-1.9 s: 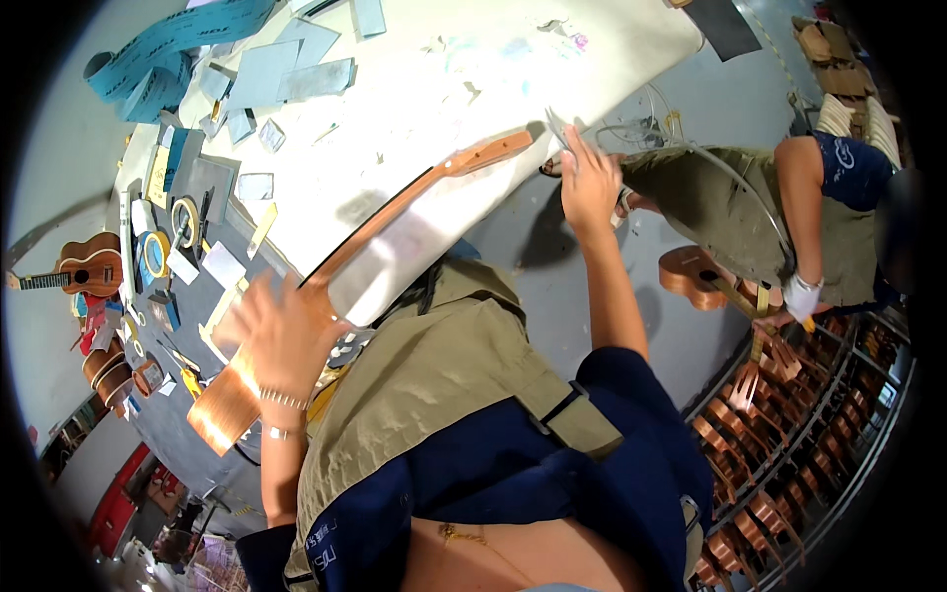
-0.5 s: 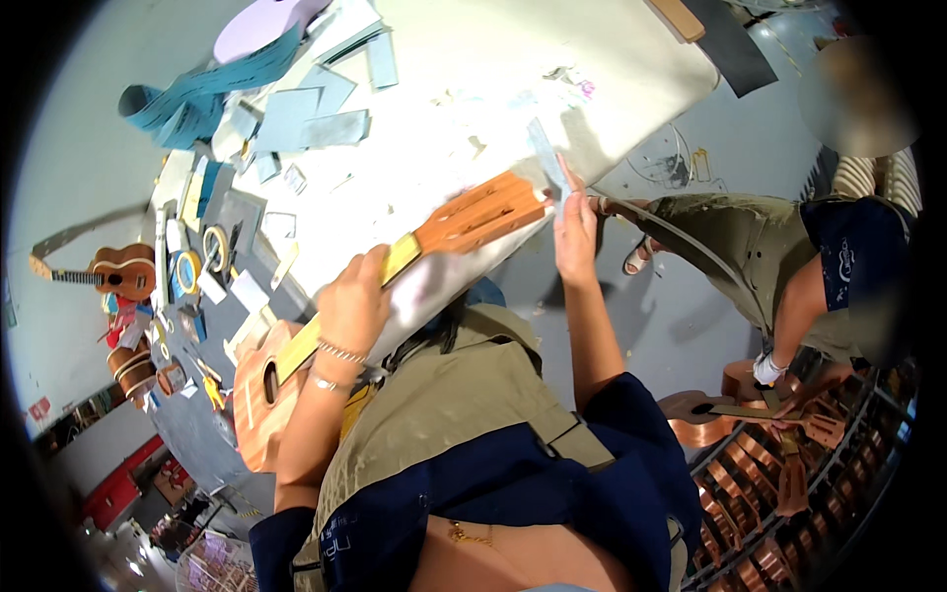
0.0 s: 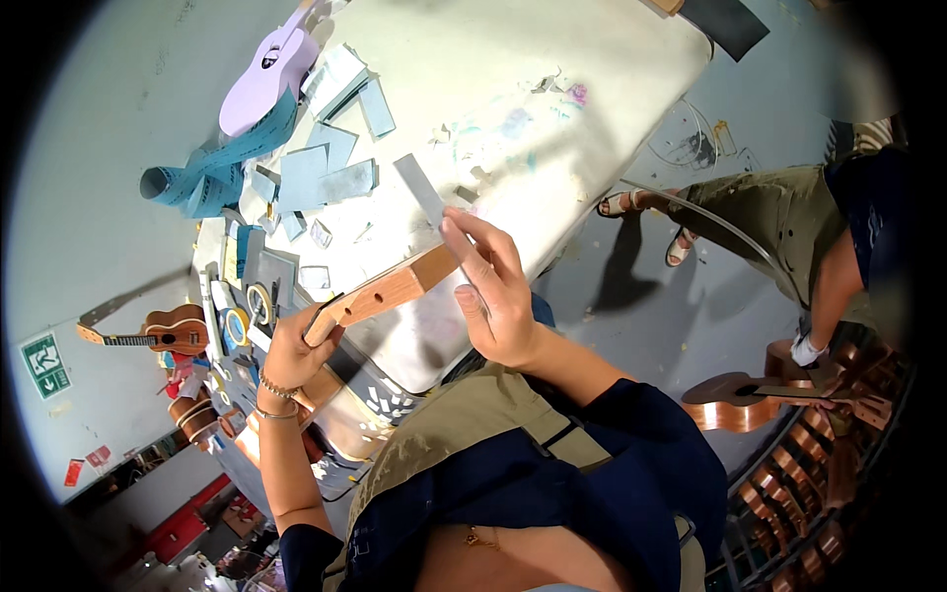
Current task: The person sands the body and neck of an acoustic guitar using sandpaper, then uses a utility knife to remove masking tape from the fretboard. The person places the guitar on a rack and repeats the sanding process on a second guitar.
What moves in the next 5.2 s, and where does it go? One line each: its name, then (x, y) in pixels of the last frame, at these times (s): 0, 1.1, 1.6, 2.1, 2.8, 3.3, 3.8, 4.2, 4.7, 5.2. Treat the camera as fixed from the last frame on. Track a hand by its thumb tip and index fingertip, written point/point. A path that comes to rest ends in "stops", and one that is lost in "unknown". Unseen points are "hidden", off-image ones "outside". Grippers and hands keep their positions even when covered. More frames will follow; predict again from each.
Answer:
small wooden guitar with streaked top and taped fretboard: (318, 382) (353, 367) (353, 368) (355, 372) (366, 373) (382, 362) (381, 359) (356, 373) stops
long narrow blue-grey sandpaper strip: (426, 198) (488, 178) (491, 211) (476, 230) (416, 134) (404, 174) stops
small folded grey sandpaper piece: (314, 277) (314, 277) (314, 277) (314, 277) (314, 277) (314, 277) (318, 253) (458, 213) (474, 250) (464, 252)
left hand: (336, 331)/(331, 322) (430, 286)/(427, 280) (428, 286)/(426, 279) (435, 284)/(431, 276) (448, 299)/(420, 265) (436, 296)/(421, 274) (448, 298)/(430, 278) (415, 293)/(409, 300) (398, 289)/(401, 312) (397, 285)/(398, 301)
right hand: (452, 276)/(443, 218) (491, 244)/(477, 202) (509, 262)/(494, 226) (502, 267)/(491, 235) (441, 174)/(426, 148) (296, 328)/(295, 315) (336, 256)/(326, 233) (472, 223)/(458, 209) (506, 256)/(482, 254) (500, 250)/(473, 254)

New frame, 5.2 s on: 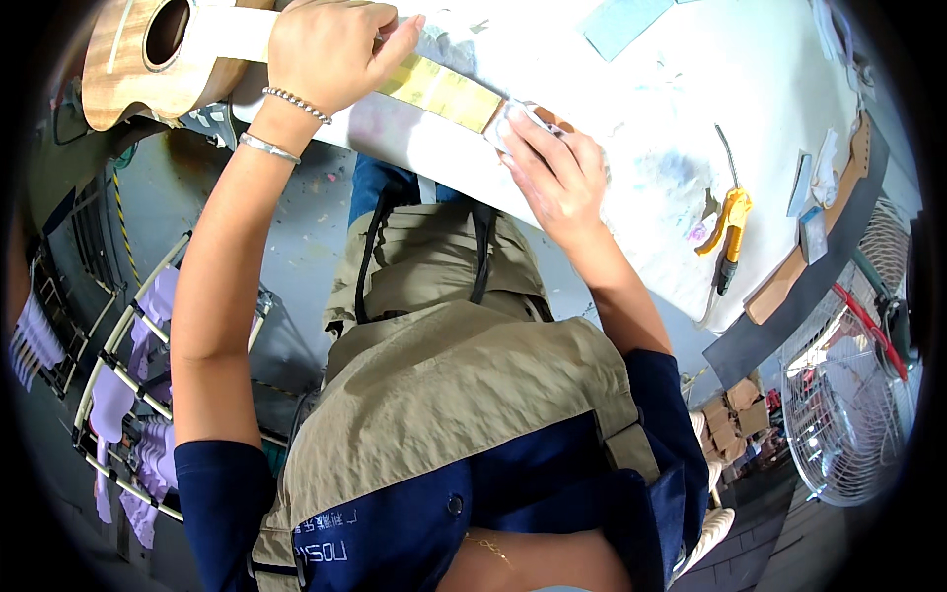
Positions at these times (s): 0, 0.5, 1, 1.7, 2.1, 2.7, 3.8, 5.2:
small wooden guitar with streaked top and taped fretboard: (219, 37) (217, 39) (213, 45) (207, 54) (206, 58) (199, 65) (206, 55) (241, 35)
small folded grey sandpaper piece: (518, 126) (527, 125) (547, 141) (548, 122) (538, 122) (527, 125) (519, 143) outside
right hand: (519, 164)/(513, 136) (521, 164)/(513, 137) (547, 172)/(538, 149) (518, 158)/(517, 129) (520, 158)/(513, 132) (510, 175)/(503, 144) (511, 176)/(493, 152) outside

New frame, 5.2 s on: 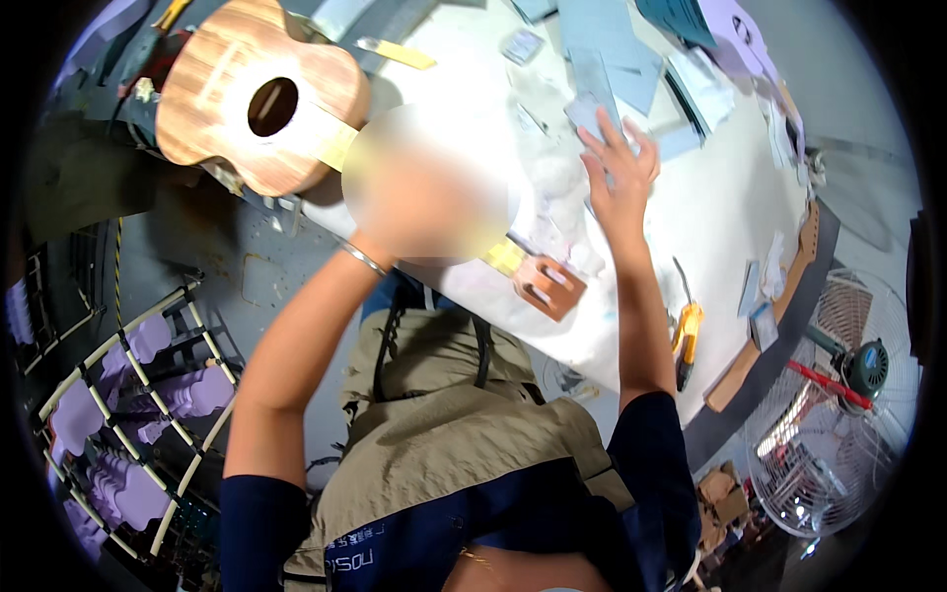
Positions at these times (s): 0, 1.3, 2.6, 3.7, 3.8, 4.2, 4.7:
long narrow blue-grey sandpaper strip: (676, 142) (676, 142) (676, 142) (676, 142) (676, 142) (641, 193) (560, 276)
wide blue-grey sandpaper piece: (593, 83) (546, 281) (529, 266) (567, 258) (531, 140) (524, 108) (524, 108)
left hand: (457, 191)/(445, 186) (456, 200)/(446, 187) (470, 179)/(449, 174) (446, 184)/(446, 169) (446, 183)/(448, 168) (439, 208)/(451, 191) (433, 222)/(451, 198)
right hand: (587, 157)/(582, 136) (515, 310)/(534, 273) (517, 284)/(525, 258) (537, 260)/(563, 228) (525, 194)/(578, 152) (608, 231)/(631, 207) (488, 281)/(543, 264)

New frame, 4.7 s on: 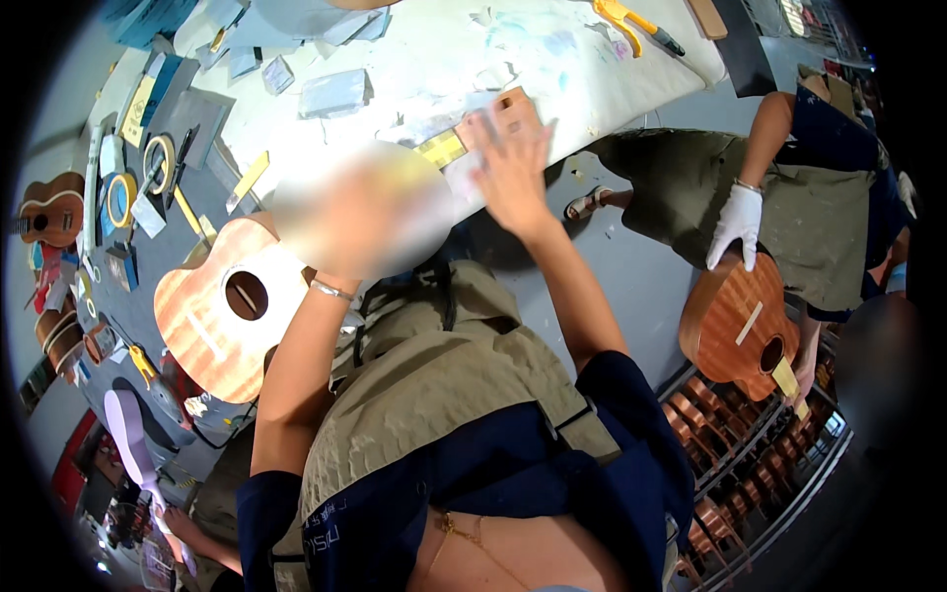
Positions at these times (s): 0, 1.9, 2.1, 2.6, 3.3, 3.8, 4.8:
small wooden guitar with streaked top and taped fretboard: (286, 269) (340, 550) (361, 529) (412, 516) (445, 510) (463, 495) (518, 545)
yellow air blow gun with hose: (142, 363) (142, 363) (142, 363) (151, 299) (193, 537) (423, 517) (417, 465)
left hand: (399, 200)/(386, 176) (315, 566)/(313, 562) (345, 548)/(346, 547) (414, 533)/(417, 529) (452, 534)/(447, 526) (464, 516)/(463, 512) (577, 572)/(568, 560)
right hand: (471, 175)/(476, 122) (293, 338)/(282, 326) (287, 431)/(281, 426) (151, 317)/(164, 303) (195, 539)/(217, 533) (434, 524)/(413, 501) (421, 469)/(404, 451)

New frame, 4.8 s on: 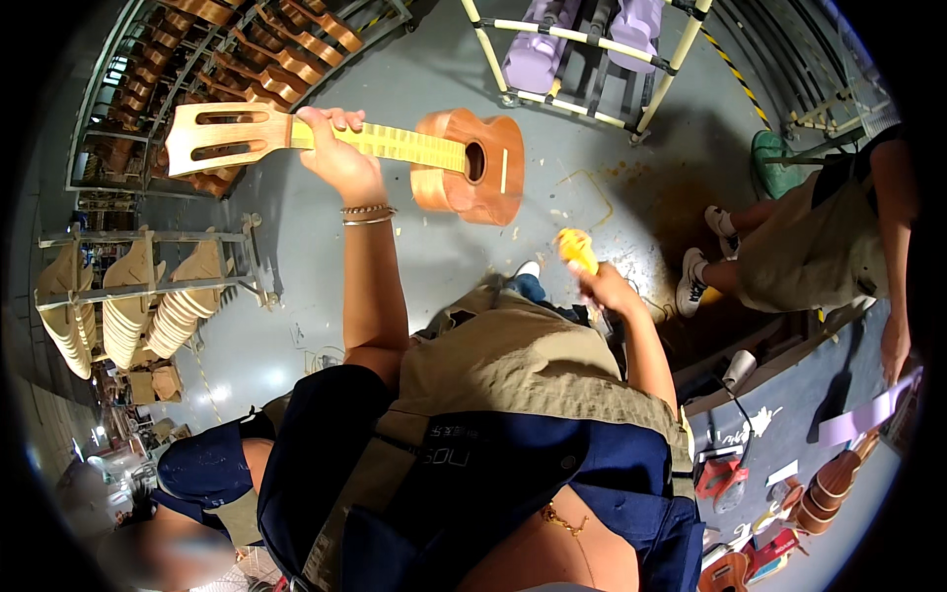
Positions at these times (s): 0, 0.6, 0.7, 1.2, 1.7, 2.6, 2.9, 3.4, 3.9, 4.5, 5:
small wooden guitar with streaked top and taped fretboard: (429, 154) (387, 119) (405, 114) (407, 127) (387, 142) (505, 163) (568, 170) (588, 203) (524, 206) (355, 157) (316, 119)
yellow air blow gun with hose: (577, 252) (605, 244) (603, 259) (610, 253) (619, 253) (560, 218) (586, 259) (764, 500) (754, 495) hidden hidden
left hand: (300, 108)/(328, 118) (252, 63)/(237, 71) (261, 56)/(255, 60) (223, 68)/(241, 63) (283, 66)/(298, 86) (448, 61)/(442, 53) (525, 62)/(521, 54) (568, 90)/(565, 79) (479, 116)/(474, 109) (334, 145)/(326, 140) (289, 123)/(288, 128)
right hand: (569, 264)/(581, 290) (597, 262)/(613, 291) (594, 272)/(615, 300) (602, 264)/(613, 289) (603, 265)/(619, 295) (539, 236)/(565, 239) (571, 281)/(586, 264) (773, 504)/(784, 477) (777, 467)/(779, 483) (465, 134)/(478, 113) (412, 73)/(419, 63)

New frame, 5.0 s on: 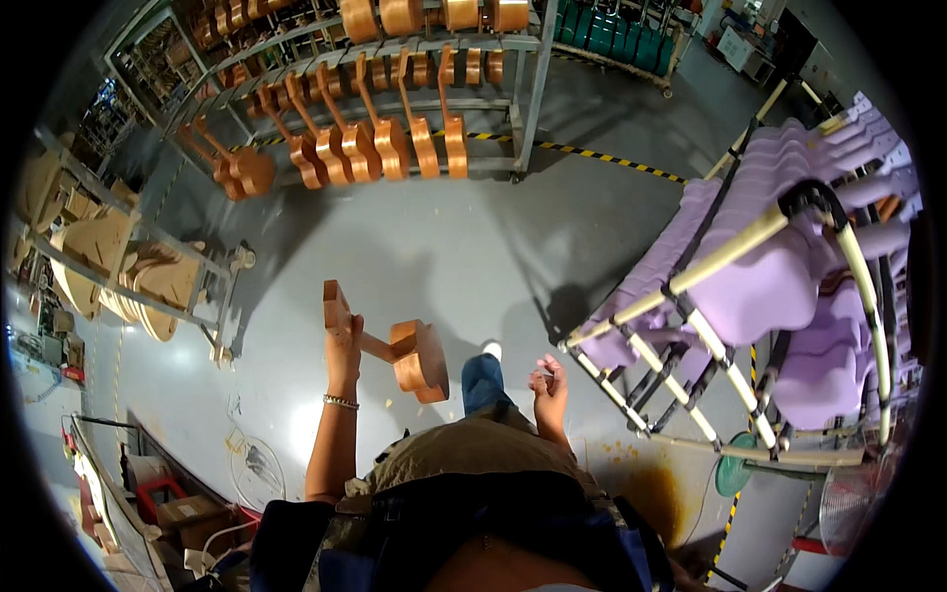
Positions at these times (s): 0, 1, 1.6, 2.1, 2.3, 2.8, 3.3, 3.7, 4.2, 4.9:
small wooden guitar with streaked top and taped fretboard: (400, 354) (493, 148) (491, 138) (489, 122) (489, 122) (489, 122) (489, 122) (489, 122) hidden hidden
small wooden guitar with plain top and taped fretboard: (420, 133) (420, 133) (420, 133) (420, 133) (461, 118) (447, 124) (492, 182) (390, 276) (474, 555) outside
left hand: (360, 319)/(354, 319) (483, 95)/(477, 106) (495, 102)/(481, 106) (486, 122)/(474, 117) (455, 122)/(438, 127) (426, 119)/(422, 126) (496, 195)/(499, 195) (542, 220)/(535, 241) (706, 439)/(689, 454) (668, 563)/(656, 569)
right hand: (536, 376)/(547, 360) (552, 245)/(558, 246) (530, 246)/(537, 246) (532, 269)/(538, 267) (528, 274)/(535, 272) (509, 257)/(515, 259) (466, 304)/(473, 309) (393, 430)/(398, 433) (335, 558)/(357, 559) outside

